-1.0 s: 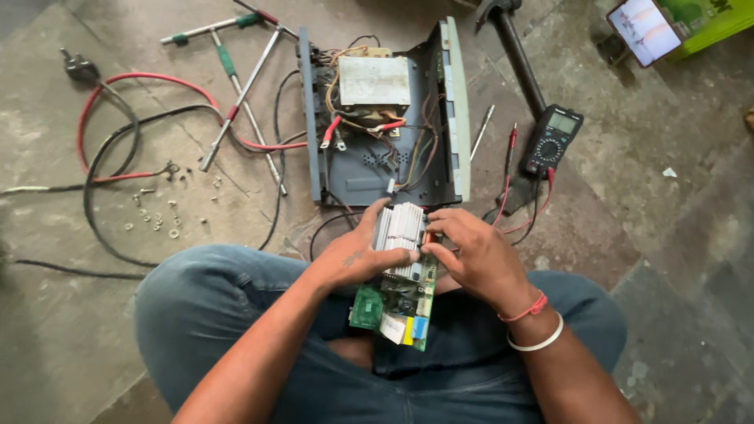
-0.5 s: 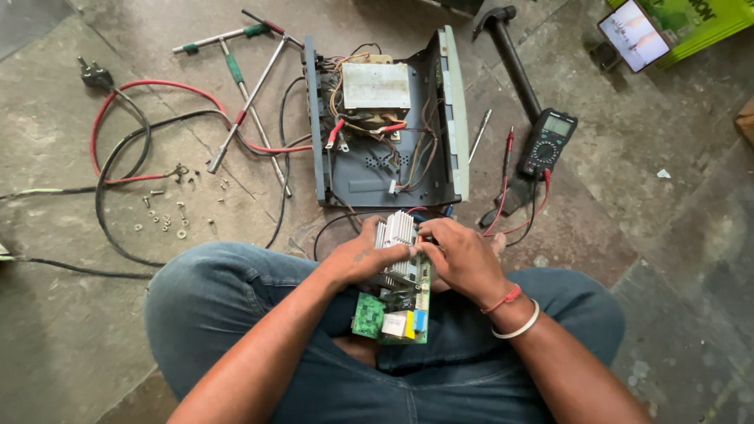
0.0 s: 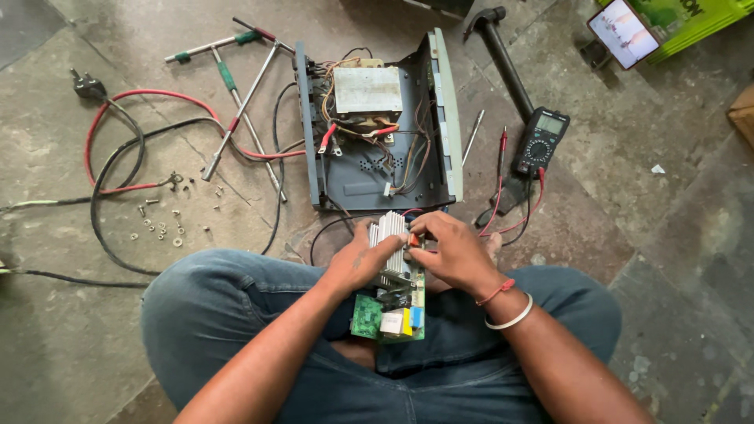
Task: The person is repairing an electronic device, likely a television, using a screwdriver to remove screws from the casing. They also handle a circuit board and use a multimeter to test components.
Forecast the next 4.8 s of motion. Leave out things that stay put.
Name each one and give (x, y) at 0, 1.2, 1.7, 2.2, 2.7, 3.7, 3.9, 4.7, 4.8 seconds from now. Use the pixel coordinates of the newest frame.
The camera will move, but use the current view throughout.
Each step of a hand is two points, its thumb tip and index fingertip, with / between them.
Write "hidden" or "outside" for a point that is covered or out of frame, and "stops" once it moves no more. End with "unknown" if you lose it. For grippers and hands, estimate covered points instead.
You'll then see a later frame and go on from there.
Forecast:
green circuit board with heat sinks: (391, 283) (394, 280) (397, 279) (390, 262) (391, 233) (383, 211) (389, 211) (387, 283) (385, 280)
small orange blade fuse: (412, 240) (409, 239) (412, 235) hidden hidden hidden hidden (461, 197) (461, 197)
left hand: (403, 240)/(371, 221) (397, 237)/(366, 217) (399, 232)/(364, 214) (389, 229)/(386, 212) (393, 228)/(368, 213) (391, 229)/(382, 206) (391, 217)/(370, 203) (403, 241)/(373, 216) (403, 238)/(372, 215)
right hand: (413, 247)/(416, 234) (409, 240)/(412, 230) (411, 241)/(417, 228) (405, 230)/(407, 218) (405, 218)/(410, 206) (384, 218)/(383, 211) (395, 212)/(399, 201) (469, 212)/(463, 180) (466, 212)/(463, 180)

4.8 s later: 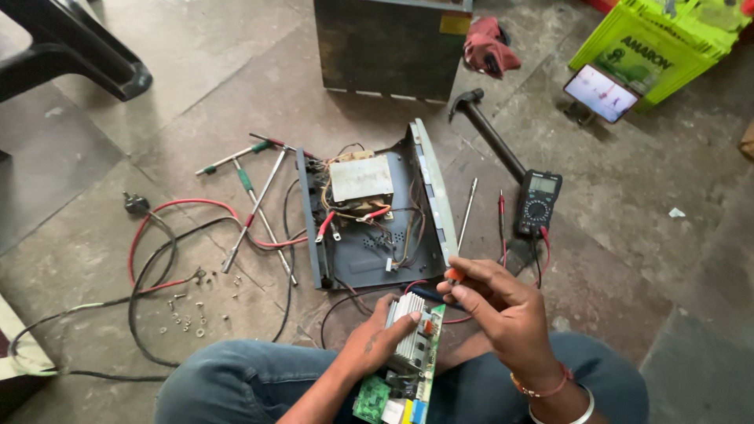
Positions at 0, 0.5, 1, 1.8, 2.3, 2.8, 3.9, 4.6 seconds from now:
green circuit board with heat sinks: (403, 362) (402, 367) (399, 368) (407, 362) (414, 363) (412, 356) (369, 183) (366, 187)
small orange blade fuse: (454, 276) (495, 304) (569, 356) hidden hidden hidden hidden hidden
left hand: (414, 316)/(388, 294) (414, 315)/(391, 297) (420, 321)/(397, 301) (410, 323)/(385, 303) (409, 322)/(384, 298) (408, 319)/(382, 294) (406, 182)/(382, 109) outside
right hand: (460, 290)/(454, 260) (476, 316)/(507, 290) (528, 367)/(601, 341) (424, 339)/(421, 319) (427, 335)/(427, 323) (422, 326)/(422, 313) (474, 250)/(462, 242) (462, 218)/(468, 212)

